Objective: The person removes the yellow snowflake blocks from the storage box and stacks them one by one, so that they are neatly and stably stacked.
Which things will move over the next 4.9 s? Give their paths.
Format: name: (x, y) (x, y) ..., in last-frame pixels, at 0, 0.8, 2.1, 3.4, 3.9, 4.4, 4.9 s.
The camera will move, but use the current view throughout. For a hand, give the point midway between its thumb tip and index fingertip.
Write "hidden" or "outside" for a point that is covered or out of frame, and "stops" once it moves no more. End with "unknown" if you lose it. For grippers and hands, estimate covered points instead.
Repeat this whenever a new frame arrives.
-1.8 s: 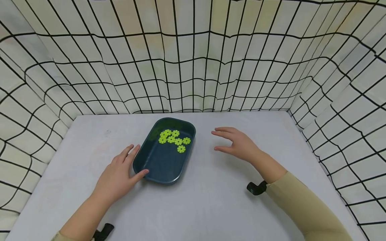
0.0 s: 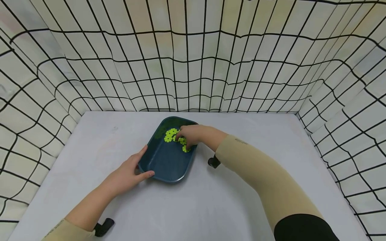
yellow snowflake block: hidden hidden (177, 140) (206, 134) (221, 148) (222, 158) (223, 158)
right hand: (173, 146) (171, 146) (167, 145) (198, 133) (213, 147) (214, 157) (216, 158)

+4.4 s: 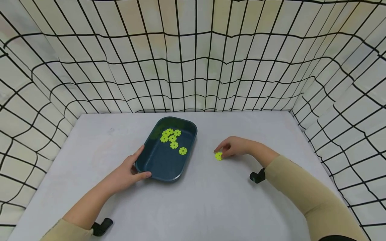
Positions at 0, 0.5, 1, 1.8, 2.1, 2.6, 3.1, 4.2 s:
right hand: (211, 155) (212, 156) (211, 156) (197, 141) (188, 139) (174, 141) (173, 151) (170, 150)

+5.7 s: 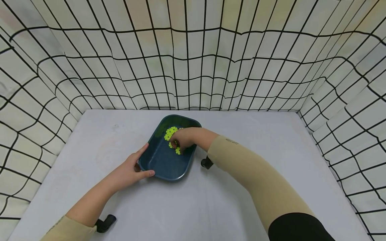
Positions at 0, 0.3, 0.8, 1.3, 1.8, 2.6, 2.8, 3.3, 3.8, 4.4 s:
yellow snowflake block: (179, 151) (179, 151) (180, 151) (179, 147) (178, 140) (198, 133) (204, 136) (219, 149) (223, 155) (223, 156)
right hand: (171, 151) (172, 152) (173, 151) (170, 148) (169, 140) (189, 134) (195, 136) (210, 148) (215, 155) (216, 154)

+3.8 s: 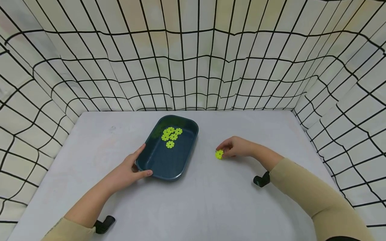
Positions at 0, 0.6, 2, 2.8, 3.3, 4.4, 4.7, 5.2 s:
right hand: (212, 154) (213, 153) (209, 150) (178, 132) (165, 138) (162, 146) stops

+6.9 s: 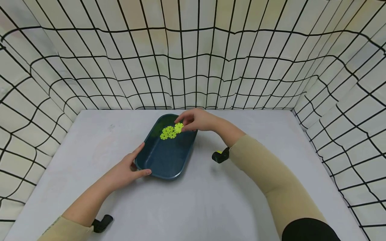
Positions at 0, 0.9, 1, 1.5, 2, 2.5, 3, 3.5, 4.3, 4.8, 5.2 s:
yellow snowflake block: (179, 127) (212, 143) (216, 146) (219, 153) stops
right hand: (172, 127) (205, 142) (208, 145) (212, 152) (212, 153) (211, 153) (211, 155) (211, 154) (207, 142) (189, 130) (171, 128)

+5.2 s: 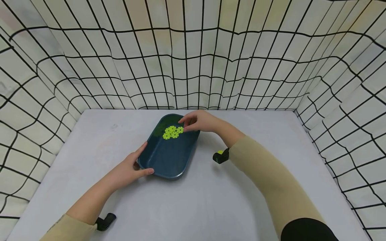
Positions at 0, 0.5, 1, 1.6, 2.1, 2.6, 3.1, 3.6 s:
yellow snowflake block: (180, 130) hidden hidden hidden (173, 142) stops
yellow snowflake block: (175, 135) (175, 135) (175, 135) (174, 137) (168, 145) stops
yellow snowflake block: (173, 129) (173, 129) (172, 131) (168, 137) (165, 143) stops
yellow snowflake block: (168, 131) (168, 131) (168, 132) (165, 135) (162, 143) stops
yellow snowflake block: (166, 136) (166, 136) (166, 136) (166, 139) (161, 145) stops
right hand: (174, 127) (164, 133) (163, 136) (162, 144) (161, 144) (166, 144) stops

